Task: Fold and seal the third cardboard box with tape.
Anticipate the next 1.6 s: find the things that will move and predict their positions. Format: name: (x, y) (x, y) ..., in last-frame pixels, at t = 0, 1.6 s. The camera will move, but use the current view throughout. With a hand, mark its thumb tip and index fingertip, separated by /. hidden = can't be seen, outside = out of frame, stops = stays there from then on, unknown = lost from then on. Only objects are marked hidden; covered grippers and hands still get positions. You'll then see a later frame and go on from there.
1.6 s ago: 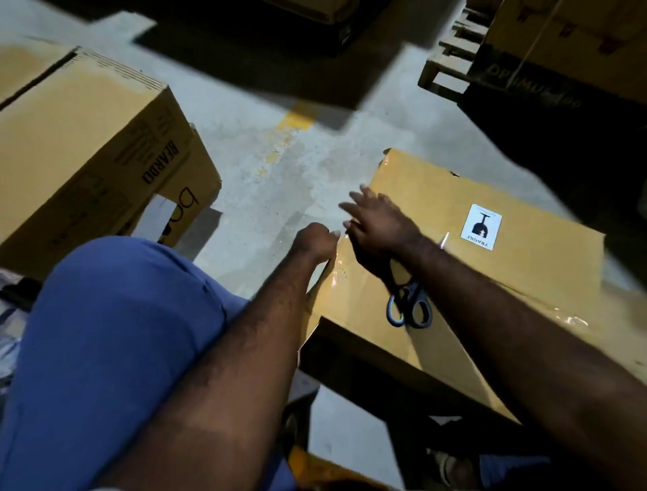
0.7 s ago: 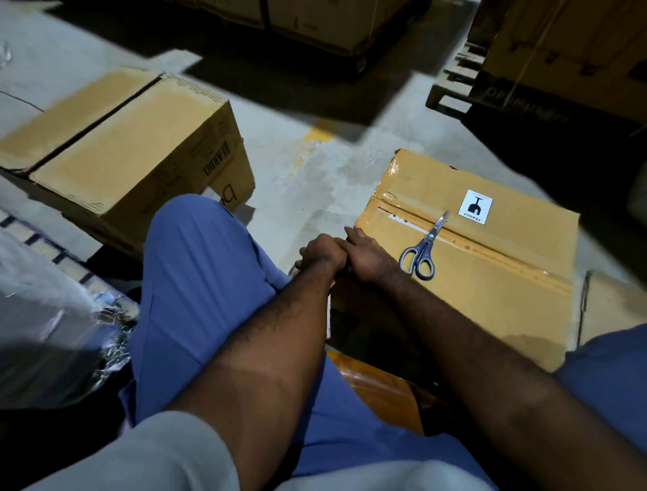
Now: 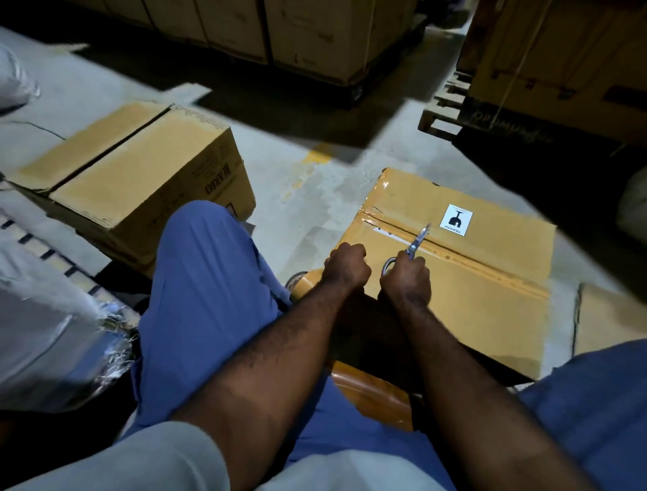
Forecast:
blue-handled scissors: (410, 251) (330, 234)
brown packing tape roll: (302, 284) (317, 303)
left hand: (360, 263)/(361, 255) (321, 273)/(303, 278)
right hand: (392, 274)/(402, 264) (326, 256)/(325, 245)

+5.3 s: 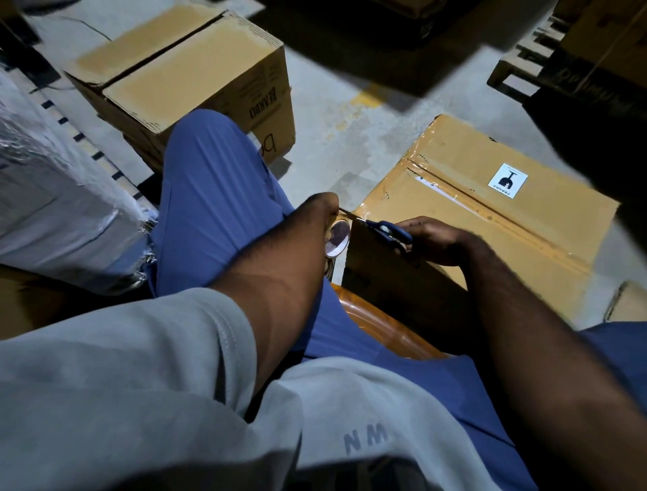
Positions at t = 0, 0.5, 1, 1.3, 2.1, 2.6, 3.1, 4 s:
blue-handled scissors: hidden hidden (411, 177) (409, 199) (410, 204) stops
brown packing tape roll: hidden hidden hidden (339, 205) (343, 194) (342, 191) (341, 191) (408, 175)

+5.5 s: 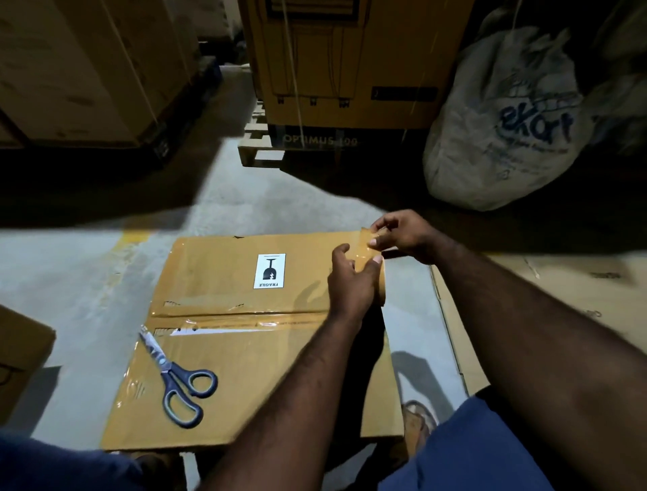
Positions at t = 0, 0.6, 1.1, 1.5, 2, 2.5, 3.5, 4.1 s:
brown packing tape roll: (372, 275) (382, 260) (383, 260) (388, 281) (387, 283) (384, 281) (388, 274) (385, 283)
left hand: (379, 255)/(352, 244) (390, 251)/(368, 241) (385, 246)/(366, 248) (379, 242)/(375, 254) (381, 245)/(380, 254) (381, 238)/(371, 253) (379, 250)/(382, 268) (381, 260)/(369, 287)
right hand: (373, 247)/(372, 236) (374, 235)/(375, 232) (366, 228)/(367, 223) (363, 227)/(364, 223) (362, 227)/(363, 224) (366, 234)/(377, 223) (357, 238)/(373, 241) (371, 223)/(371, 225)

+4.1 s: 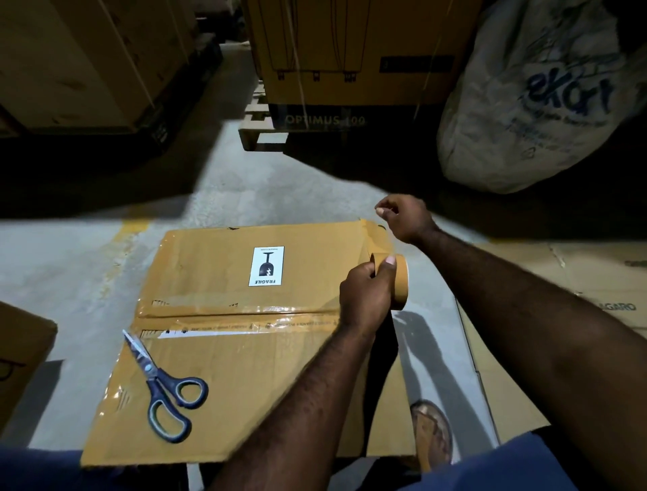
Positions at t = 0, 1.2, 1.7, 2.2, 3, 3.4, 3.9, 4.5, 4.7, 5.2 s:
brown packing tape roll: (394, 280) (400, 286) (403, 317) (399, 318) (406, 348) (410, 364) (410, 369) (422, 438) (420, 441) outside
left hand: (390, 254)/(375, 286) (387, 252)/(385, 276) (379, 278)/(388, 313) (373, 286)/(373, 305) (372, 298)/(380, 271) (378, 311)/(394, 283) (377, 333)/(396, 307) (386, 364)/(405, 326) (385, 390)/(402, 347) (384, 383)/(404, 348)
right hand: (378, 210)/(378, 212) (375, 257)/(378, 255) (367, 264)/(383, 251) (399, 294)/(396, 315) (391, 301)/(410, 325) (404, 310)/(408, 339) (415, 339)/(406, 360) (420, 389)/(410, 404) (423, 406)/(412, 416) (410, 455)/outside

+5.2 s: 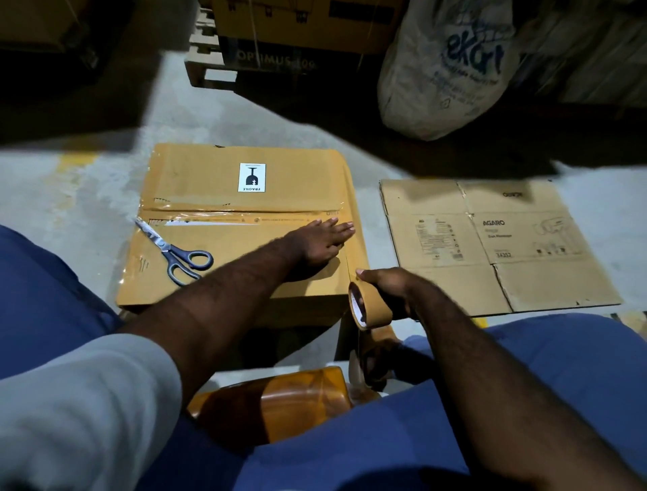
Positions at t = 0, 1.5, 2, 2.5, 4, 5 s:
brown packing tape roll: (369, 305) (365, 317) stops
left hand: (339, 247)/(352, 227) (353, 256)/(347, 223) (354, 256)/(352, 226) (358, 261)/(356, 236) (345, 179)/(333, 148) (344, 292)/(343, 258)
right hand: (356, 273)/(360, 293) (355, 248)/(350, 260) (352, 251)/(349, 266) (353, 271)/(356, 286) (342, 146)/(331, 159) (361, 263)/(360, 266)

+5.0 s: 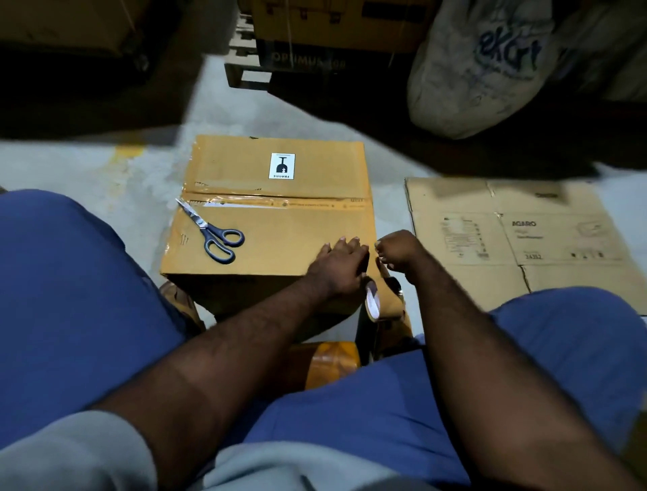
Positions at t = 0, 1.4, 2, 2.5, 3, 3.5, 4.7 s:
blue-handled scissors: hidden (305, 214) (365, 207) (404, 250) (405, 258) (391, 271) (409, 230)
left hand: (363, 274)/(364, 242) (314, 233)/(320, 230) (363, 213)/(369, 210) (369, 255)/(374, 240) (353, 294)/(381, 268) (356, 291)/(380, 262) (373, 281)/(375, 258)
right hand: (381, 248)/(380, 250) (328, 246)/(324, 233) (370, 236)/(373, 216) (394, 269)/(395, 268) (402, 290)/(396, 285) (385, 277)/(393, 288) (394, 242)/(400, 242)

